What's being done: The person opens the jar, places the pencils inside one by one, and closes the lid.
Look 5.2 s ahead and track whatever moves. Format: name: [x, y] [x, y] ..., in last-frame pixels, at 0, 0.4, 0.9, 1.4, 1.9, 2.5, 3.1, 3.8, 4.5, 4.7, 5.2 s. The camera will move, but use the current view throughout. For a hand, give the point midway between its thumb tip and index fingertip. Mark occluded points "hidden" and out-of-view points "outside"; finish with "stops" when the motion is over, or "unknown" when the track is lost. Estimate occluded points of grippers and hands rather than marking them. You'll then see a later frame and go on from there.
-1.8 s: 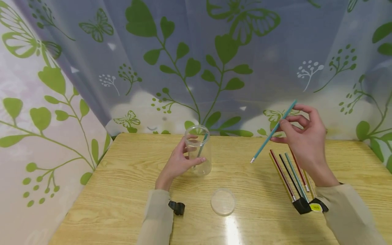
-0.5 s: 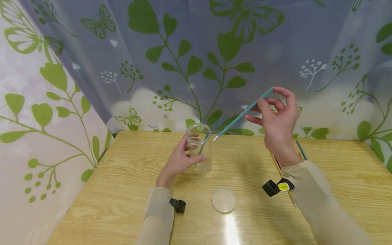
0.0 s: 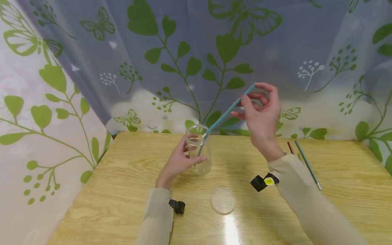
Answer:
teal pencil: [229, 112] [218, 118] [207, 132] [200, 145] [199, 149] stops
right hand: [245, 93] [228, 99] [210, 114] [200, 128] [198, 133] [197, 133] [213, 127] [245, 135] [273, 145] [279, 147] [281, 159]

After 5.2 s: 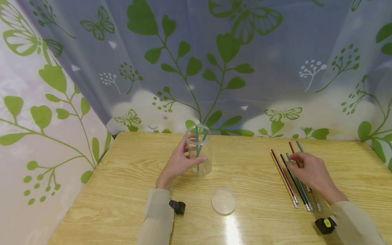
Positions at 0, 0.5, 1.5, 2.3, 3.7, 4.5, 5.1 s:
black pencil: [294, 181] [294, 181] [295, 174] [297, 165] [282, 133] [266, 114] [248, 105]
right hand: [282, 159] [281, 166] [282, 156] [288, 144] [287, 115] [276, 97] [259, 89]

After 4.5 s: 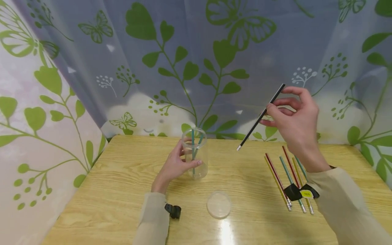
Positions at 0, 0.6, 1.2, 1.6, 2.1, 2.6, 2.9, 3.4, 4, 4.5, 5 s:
black pencil: [261, 117] [243, 109] [227, 105] [219, 111] [210, 120] [206, 128] [203, 139] [199, 150] [199, 152] [196, 152] [194, 153]
right hand: [270, 101] [254, 93] [237, 90] [228, 94] [216, 101] [209, 110] [205, 117] [199, 131] [197, 138] [196, 136] [208, 135]

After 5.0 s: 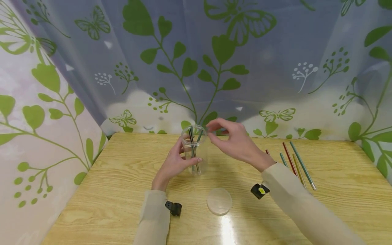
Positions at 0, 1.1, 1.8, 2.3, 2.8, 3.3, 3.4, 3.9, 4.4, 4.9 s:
teal pencil: [303, 165] [303, 165] [303, 165] [303, 165] [303, 164] [309, 169] [310, 169] [315, 167] [309, 162] [301, 156]
right hand: [208, 132] [256, 147] [285, 155] [297, 155] [294, 149] [295, 154] [296, 154] [301, 150] [298, 144] [294, 138]

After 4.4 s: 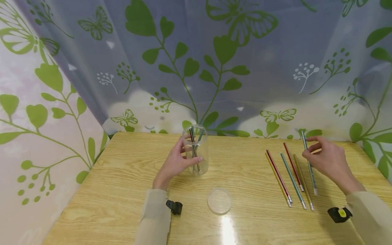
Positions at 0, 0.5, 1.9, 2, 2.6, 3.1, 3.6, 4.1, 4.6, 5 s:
teal pencil: [309, 163] [302, 156] [275, 129] [271, 127] [251, 120] [237, 109] [223, 104] [208, 110] [200, 130] [200, 140]
right hand: [299, 145] [295, 138] [274, 116] [272, 114] [254, 108] [241, 98] [228, 93] [211, 95] [197, 113] [196, 123]

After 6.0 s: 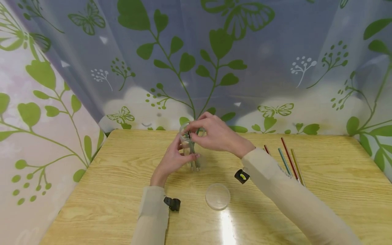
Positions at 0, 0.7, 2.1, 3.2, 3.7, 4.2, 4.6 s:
yellow pencil: [300, 174] [300, 174] [300, 174] [302, 178] [304, 177] [301, 172] [290, 158]
right hand: [189, 132] [209, 126] [279, 148] [293, 153] [298, 152] [298, 146] [299, 131]

